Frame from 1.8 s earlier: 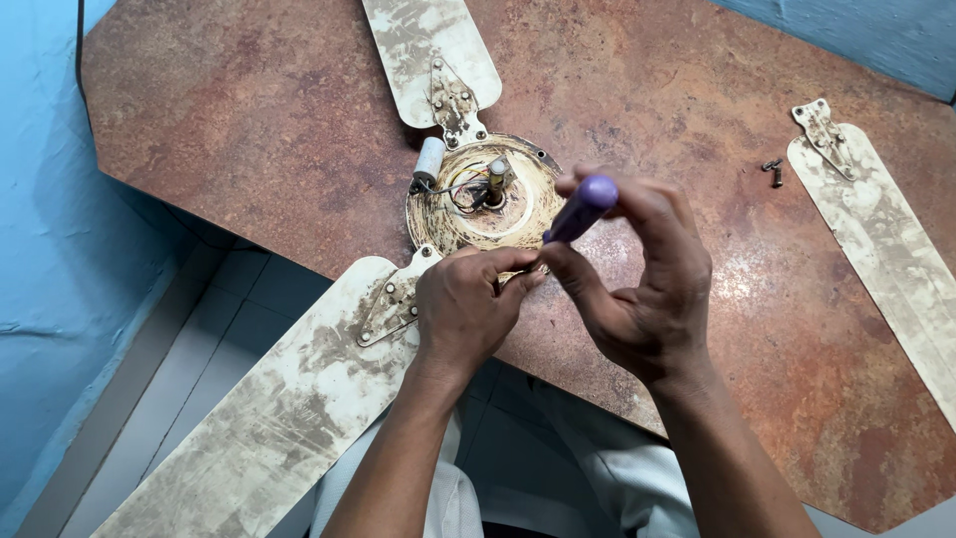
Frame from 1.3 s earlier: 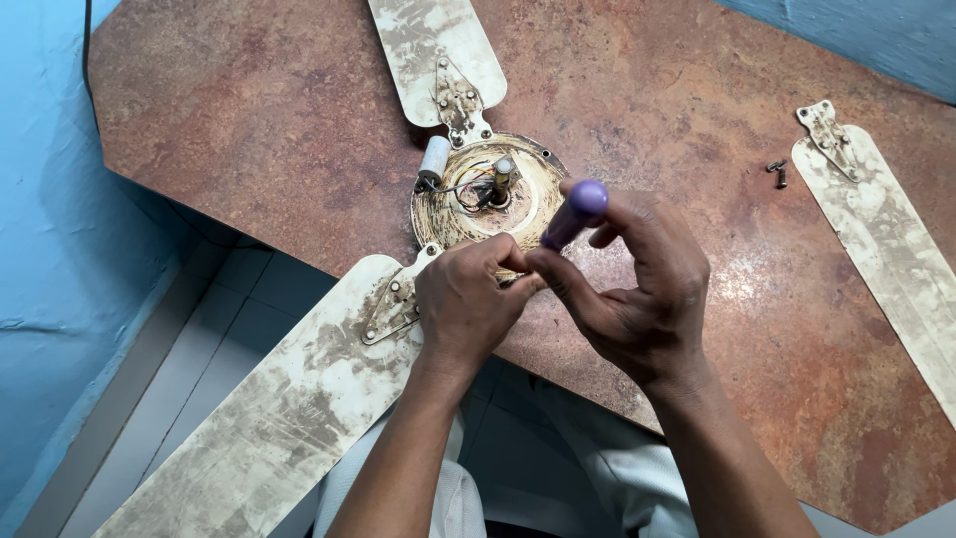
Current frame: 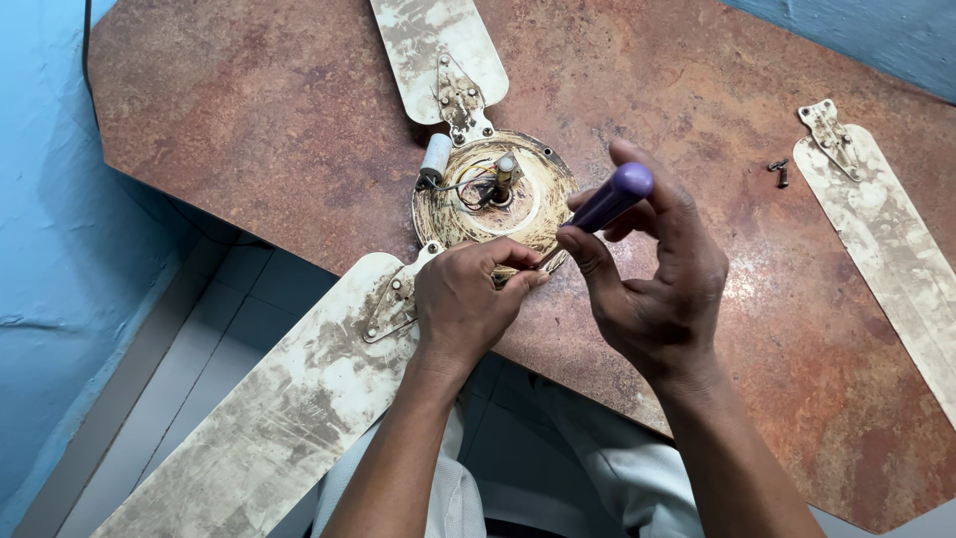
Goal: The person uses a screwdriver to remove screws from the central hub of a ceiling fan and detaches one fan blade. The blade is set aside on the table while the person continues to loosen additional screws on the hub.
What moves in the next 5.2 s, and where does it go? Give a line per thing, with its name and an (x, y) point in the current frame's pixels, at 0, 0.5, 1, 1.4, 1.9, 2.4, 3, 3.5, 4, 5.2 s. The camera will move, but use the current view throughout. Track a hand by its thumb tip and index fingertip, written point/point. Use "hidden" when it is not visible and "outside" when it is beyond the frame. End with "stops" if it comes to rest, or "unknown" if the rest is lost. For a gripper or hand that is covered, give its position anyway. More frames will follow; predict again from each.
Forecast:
purple-handled screwdriver: (575, 227) (589, 221) (589, 215) (595, 224) (579, 221) (577, 233) (576, 237) (572, 234) (570, 235) (575, 243)
left hand: (547, 274)/(536, 262) (490, 270)/(510, 257) (518, 289)/(513, 273) stops
right hand: (557, 233)/(615, 160) (597, 225)/(654, 140) (573, 216)/(638, 142) (569, 224)/(616, 170) (570, 239)/(652, 166) (588, 233)/(662, 182) (589, 235)/(655, 188) (596, 229)/(645, 187) (598, 230)/(645, 191) (585, 242)/(652, 198)

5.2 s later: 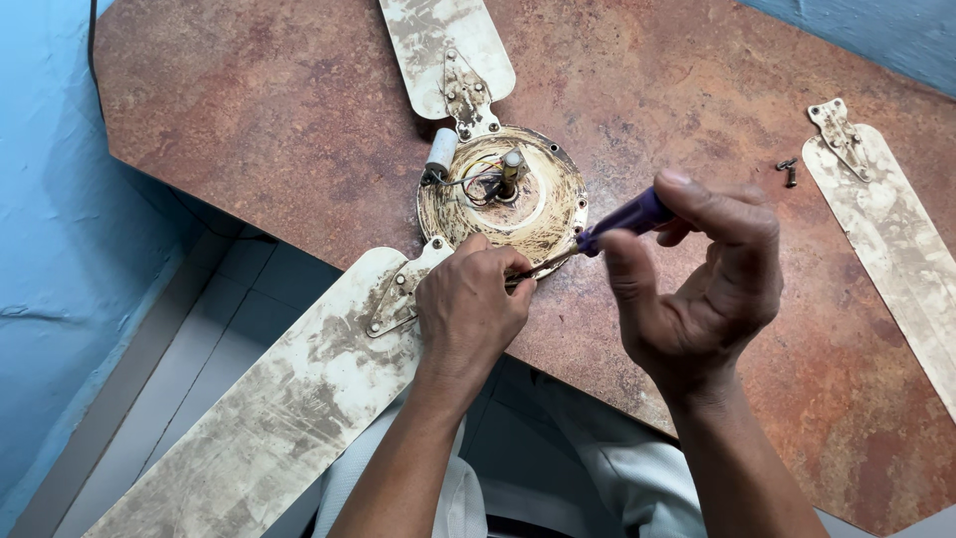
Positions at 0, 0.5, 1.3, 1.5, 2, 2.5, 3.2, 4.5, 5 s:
right hand: (602, 240)/(670, 198) (592, 249)/(651, 193) (616, 217)/(665, 167) (603, 234)/(656, 187) (604, 232)/(661, 185) (592, 237)/(667, 185) (620, 230)/(693, 199) (575, 242)/(646, 177) (577, 244)/(663, 185)

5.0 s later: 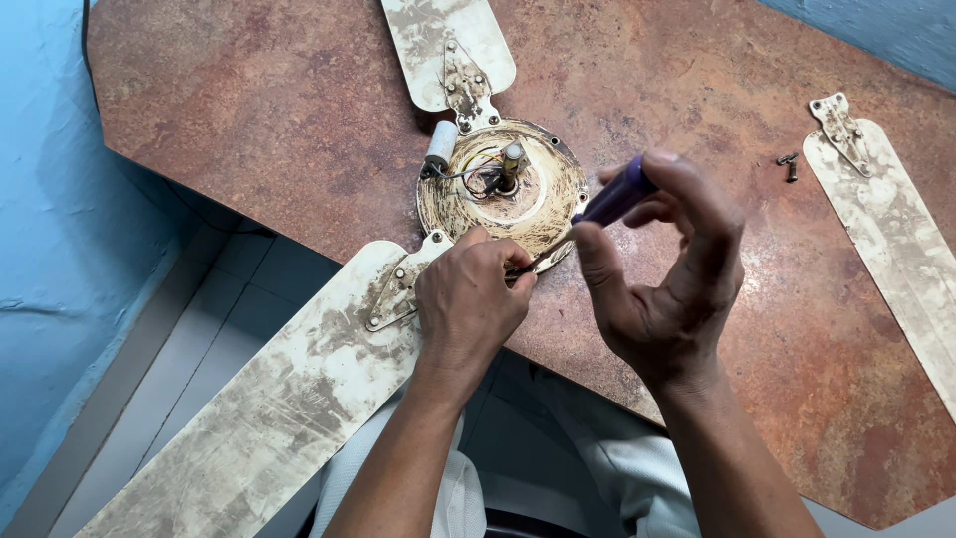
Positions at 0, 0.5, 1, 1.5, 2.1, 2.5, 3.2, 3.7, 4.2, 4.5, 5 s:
purple-handled screwdriver: (584, 221) (589, 225) (586, 220) (589, 220) (602, 228) (593, 225) (598, 215) (607, 209) (613, 208) (599, 223) (590, 219)
right hand: (575, 234)/(662, 172) (587, 220)/(669, 180) (583, 220)/(657, 178) (591, 221)/(671, 178) (589, 221)/(702, 182) (607, 219)/(692, 180) (615, 204)/(692, 167) (609, 200)/(700, 161) (597, 195)/(705, 165) (588, 216)/(689, 164) (571, 228)/(656, 165)

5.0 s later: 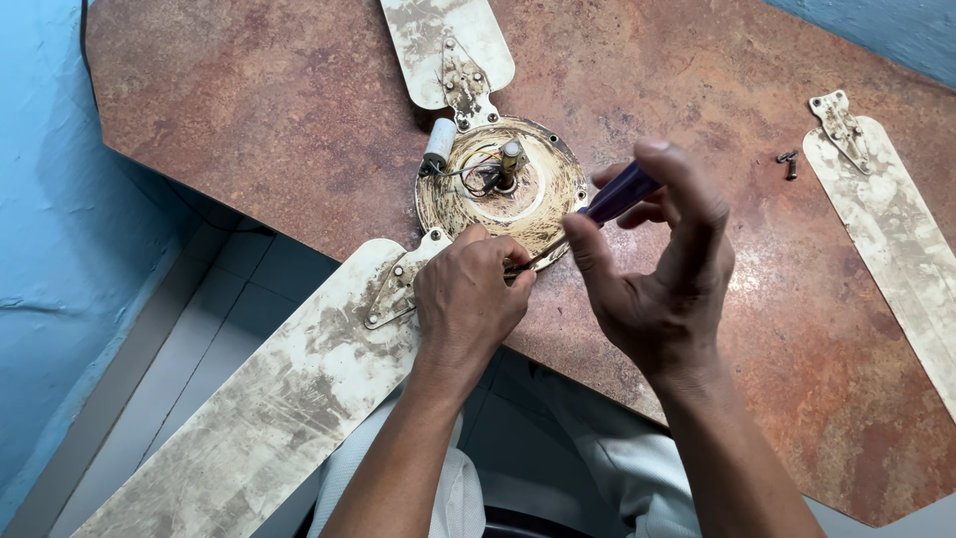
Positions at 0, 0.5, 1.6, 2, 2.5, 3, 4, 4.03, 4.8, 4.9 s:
right hand: (568, 227)/(652, 163) (565, 225)/(639, 167) (569, 226)/(665, 160) (565, 230)/(648, 170) (558, 238)/(657, 170) (566, 227)/(662, 160) (571, 235)/(665, 168) (572, 231)/(667, 165) (587, 224)/(673, 178) (574, 241)/(670, 188)

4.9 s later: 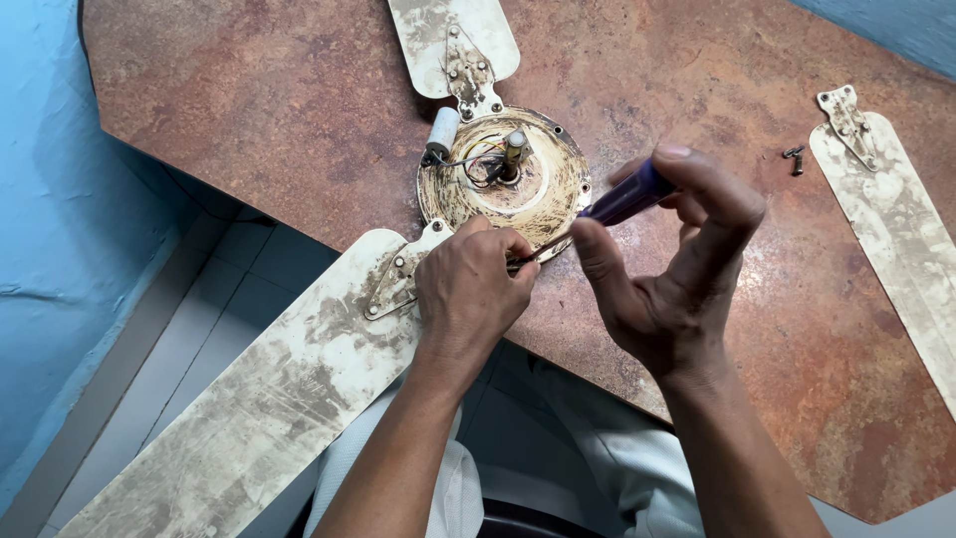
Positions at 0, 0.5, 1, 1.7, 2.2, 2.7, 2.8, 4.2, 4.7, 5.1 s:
purple-handled screwdriver: (592, 218) (616, 203) (630, 196) (622, 205) (620, 211) (617, 205) (615, 207) (660, 207) (645, 216) (644, 217)
left hand: (535, 272)/(524, 263) (536, 273)/(523, 266) (460, 213)/(456, 208) (459, 207)/(455, 202) (466, 208)/(459, 202) (513, 264)/(506, 244) (515, 266)/(509, 243) (528, 275)/(514, 260) stops
right hand: (578, 233)/(677, 179) (632, 197)/(714, 147) (662, 179)/(755, 133) (629, 196)/(722, 144) (625, 202)/(748, 153) (611, 195)/(650, 151) (594, 198)/(608, 181) (667, 186)/(671, 184) (657, 193)/(652, 197) (676, 185)/(664, 193)

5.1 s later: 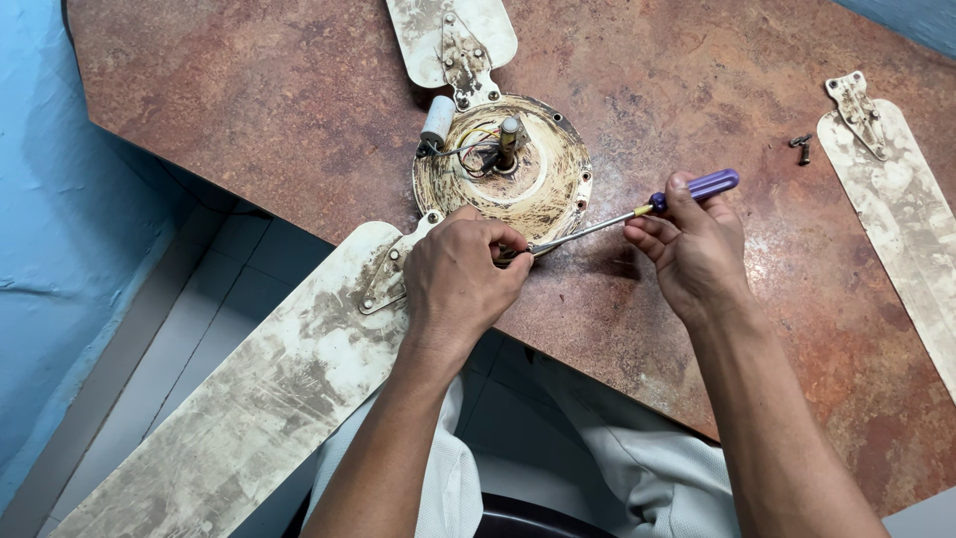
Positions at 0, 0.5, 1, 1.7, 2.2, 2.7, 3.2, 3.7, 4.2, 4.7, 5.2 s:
purple-handled screwdriver: (647, 209) (644, 212) (644, 212) (682, 249) (648, 239) (698, 222) (883, 201) (845, 159) (765, 168) (673, 268) (659, 233)
small dark metal screw: (530, 250) (531, 248) (530, 247) (541, 233) (559, 216) (614, 207) (822, 185) (807, 154) hidden hidden hidden
left hand: (529, 266)/(517, 258) (531, 262)/(521, 254) (528, 260)/(519, 255) (533, 237)/(525, 224) (539, 216)/(534, 214) (573, 240)/(555, 219) (581, 274)/(566, 248) (587, 273)/(573, 245) (506, 213)/(510, 175) (449, 186)/(450, 151) (401, 173)/(410, 150)
right hand: (680, 176)/(668, 185) (678, 182)/(672, 190) (681, 179)/(669, 190) (688, 185)/(702, 191) (577, 232)/(579, 215) (636, 208)/(635, 204) (829, 195)/(839, 195) (797, 163)/(810, 168) (721, 158)/(723, 196) (665, 186)/(642, 227) (757, 155)/(700, 182)

